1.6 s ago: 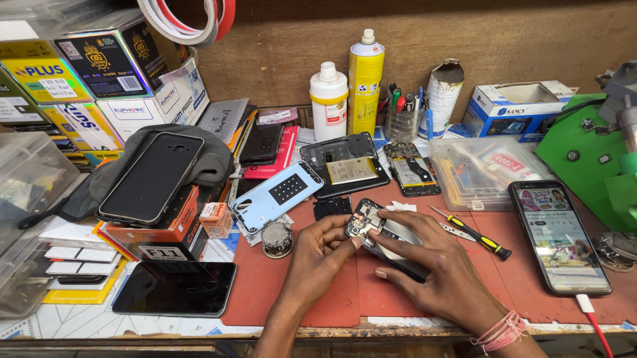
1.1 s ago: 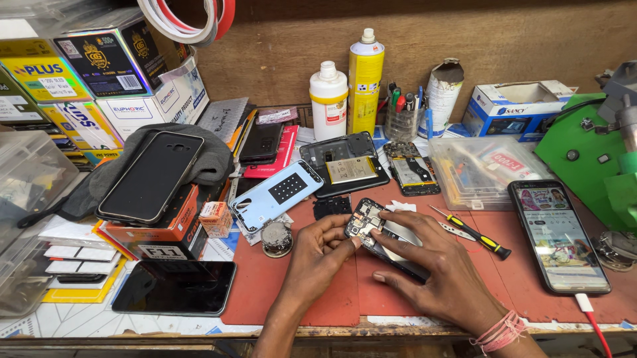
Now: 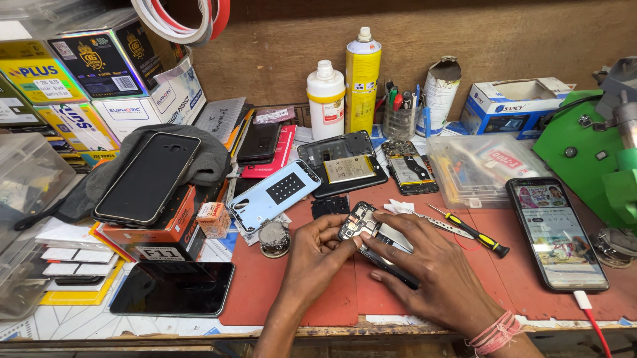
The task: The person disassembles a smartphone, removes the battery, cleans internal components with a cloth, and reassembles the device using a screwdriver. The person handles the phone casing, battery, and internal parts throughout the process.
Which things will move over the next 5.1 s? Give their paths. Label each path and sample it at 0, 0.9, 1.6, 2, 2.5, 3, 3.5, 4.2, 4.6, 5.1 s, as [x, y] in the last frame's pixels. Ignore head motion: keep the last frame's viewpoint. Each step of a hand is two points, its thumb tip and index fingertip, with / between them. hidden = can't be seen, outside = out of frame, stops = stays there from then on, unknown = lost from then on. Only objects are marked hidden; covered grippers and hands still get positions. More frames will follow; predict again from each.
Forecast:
opened smartphone chassis: [386, 244] [388, 244] [389, 245] [388, 245] [388, 244] [387, 244] [389, 241] [389, 231] stops
right hand: [375, 278]/[361, 238] [376, 276]/[365, 235] [376, 275]/[365, 235] [376, 275]/[367, 235] [376, 275]/[365, 237] [377, 273]/[360, 240] [379, 270]/[362, 241] [383, 259]/[399, 191] [410, 236]/[440, 183] [423, 238]/[435, 189]

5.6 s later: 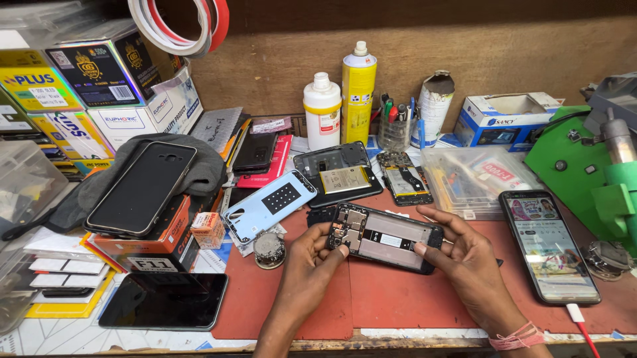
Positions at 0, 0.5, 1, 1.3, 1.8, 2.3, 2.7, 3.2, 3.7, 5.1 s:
opened smartphone chassis: [385, 239] [386, 242] [392, 263] [382, 268] stops
white phone battery with yellow edges: [344, 179] [344, 179] [344, 179] [344, 179] [344, 179] [344, 179] [344, 179] [344, 179] [344, 179] [379, 221]
left hand: [346, 248]/[348, 231] [349, 252]/[346, 242] [338, 257]/[335, 231] [332, 250]/[329, 227] [333, 244]/[337, 232] [346, 238]/[340, 227] [347, 241]/[338, 227] [335, 240]/[335, 230] [323, 246]/[329, 223] [353, 239]/[334, 211]
right hand: [418, 250]/[420, 209] [417, 250]/[418, 212] [420, 248]/[409, 236] [410, 249]/[405, 237] [407, 258]/[397, 240] [394, 274]/[391, 241] [389, 289]/[383, 256] [381, 266]/[376, 235] [377, 200]/[373, 165] [405, 210]/[398, 203]

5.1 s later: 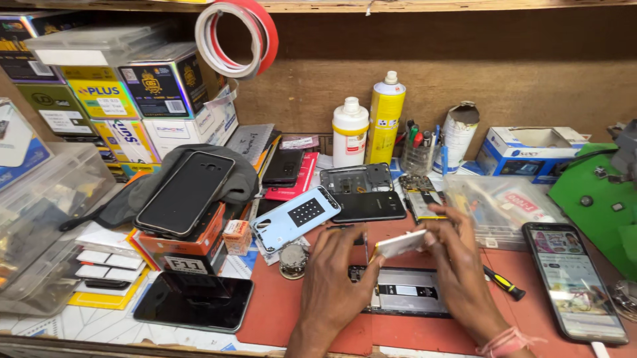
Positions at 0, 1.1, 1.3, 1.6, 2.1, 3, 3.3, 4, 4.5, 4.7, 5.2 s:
white phone battery with yellow edges: [402, 244] [455, 253] [455, 253] [421, 260] [411, 289] [410, 292] [412, 292] [407, 295] [409, 298] [411, 293] [408, 280]
left hand: [377, 259]/[360, 231] [377, 269]/[368, 253] [366, 270]/[369, 250] [353, 255]/[362, 244] [355, 257]/[363, 246] [381, 286]/[379, 255] [393, 311]/[385, 258] [350, 271]/[362, 264] [373, 283]/[374, 264] [382, 320]/[379, 253] [377, 309]/[373, 234]
right hand: [429, 235]/[422, 228] [475, 237]/[449, 231] [483, 243]/[445, 229] [426, 279]/[408, 236] [411, 314]/[397, 271] [414, 317]/[389, 265] [419, 306]/[401, 263] [413, 306]/[379, 277] [415, 306]/[388, 279] [413, 303]/[392, 267] [415, 278]/[433, 217]

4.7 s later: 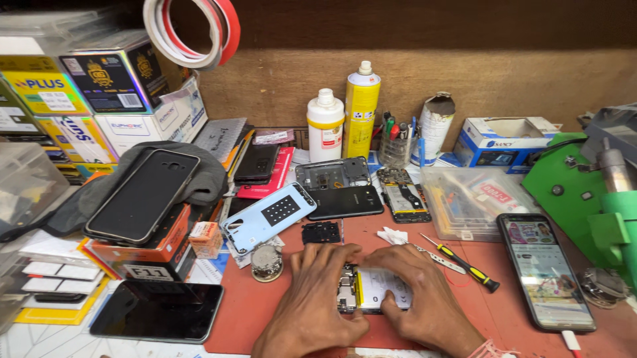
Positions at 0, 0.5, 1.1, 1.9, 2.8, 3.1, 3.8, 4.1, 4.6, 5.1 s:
opened smartphone chassis: [376, 291] [379, 278] [379, 259] [378, 263] [380, 264] stops
white phone battery with yellow edges: [386, 289] [383, 277] [389, 260] [389, 264] [391, 265] [390, 263] [390, 265] stops
left hand: [357, 319]/[353, 250] [352, 309]/[346, 231] [352, 253]/[354, 236] [355, 252]/[355, 239] [357, 257]/[356, 239] [351, 262]/[355, 238] [356, 260]/[352, 245] [357, 259]/[352, 244] [365, 263]/[352, 246] [368, 271]/[355, 242]
right hand: [388, 300]/[366, 264] [390, 274]/[407, 210] [407, 262]/[416, 219] [406, 264]/[411, 225] [400, 269]/[404, 235] [402, 269]/[406, 239] [401, 270]/[406, 241] [422, 270]/[411, 239] [409, 262]/[407, 242] [406, 269]/[408, 242]

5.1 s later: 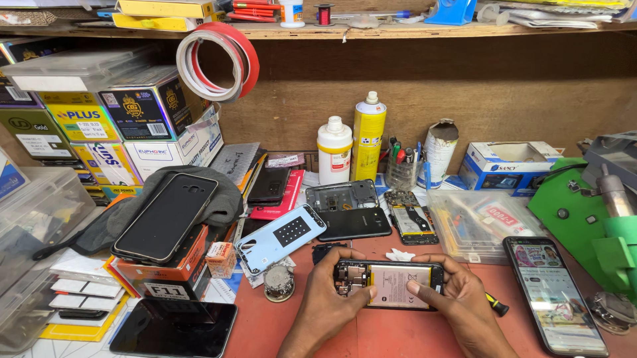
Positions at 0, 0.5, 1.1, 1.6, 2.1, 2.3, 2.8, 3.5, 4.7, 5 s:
opened smartphone chassis: [389, 285] [388, 287] [380, 288] [380, 301] [380, 300] [382, 301] [382, 301] [382, 302] [386, 303] [385, 306]
white phone battery with yellow edges: [399, 286] [399, 288] [390, 289] [392, 300] [390, 300] [392, 301] stops
black plastic motherboard cover: [328, 250] [328, 250] [328, 250] [328, 250] [333, 251] [337, 253] [338, 254] [340, 256] [369, 268] [352, 259]
silver metal tweezers: hidden hidden [463, 288] [463, 288] [463, 288] [463, 288] [463, 288] [463, 288] [463, 288] [436, 275]
left hand: [374, 289]/[362, 261] [379, 284]/[365, 268] [366, 279]/[358, 257] [321, 271]/[328, 231] [327, 282]/[336, 249] [330, 274]/[338, 246] [329, 267]/[332, 246] [333, 266]/[336, 248] [362, 271]/[357, 263] [350, 267]/[346, 260]
right hand: [411, 289]/[413, 262] [408, 287]/[414, 265] [379, 328]/[386, 264] [385, 331]/[380, 273] [381, 322]/[380, 269] [367, 324]/[380, 270] [368, 324]/[386, 273] [369, 323]/[386, 272] [381, 307]/[391, 271] [421, 271]/[424, 255]

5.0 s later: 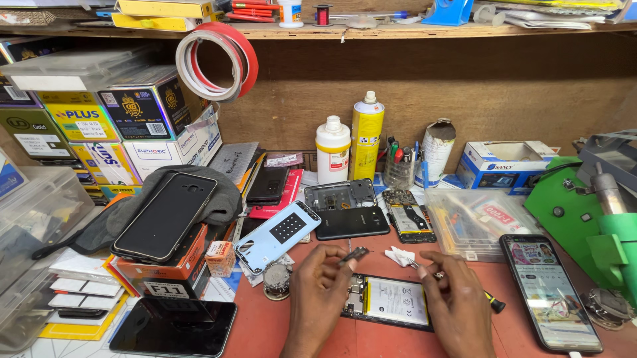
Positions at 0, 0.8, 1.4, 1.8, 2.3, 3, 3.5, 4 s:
black plastic motherboard cover: [353, 258] [350, 252] [345, 251] [344, 252] [356, 265] [359, 264] [372, 274] [349, 262]
small white cloth: [400, 257] [413, 242] [415, 269] [435, 266] [412, 271] [382, 280] [395, 288] [392, 271]
silver metal tweezers: [436, 273] hidden hidden hidden hidden [452, 277] stops
yellow and black screwdriver: [492, 300] [492, 300] [491, 282] [474, 266] stops
left hand: [350, 266]/[346, 259] [349, 265]/[333, 234] [345, 262]/[344, 251] [344, 263]/[344, 252] [360, 275]/[353, 243] [365, 275]/[358, 258] [374, 288]/[369, 265] [354, 269]/[347, 231]
right hand: [421, 270]/[424, 253] [424, 270]/[425, 239] [427, 273]/[427, 257] [450, 264]/[438, 255] [417, 282]/[421, 261] [385, 278]/[385, 263] [393, 285]/[390, 274] [402, 271]/[403, 261]

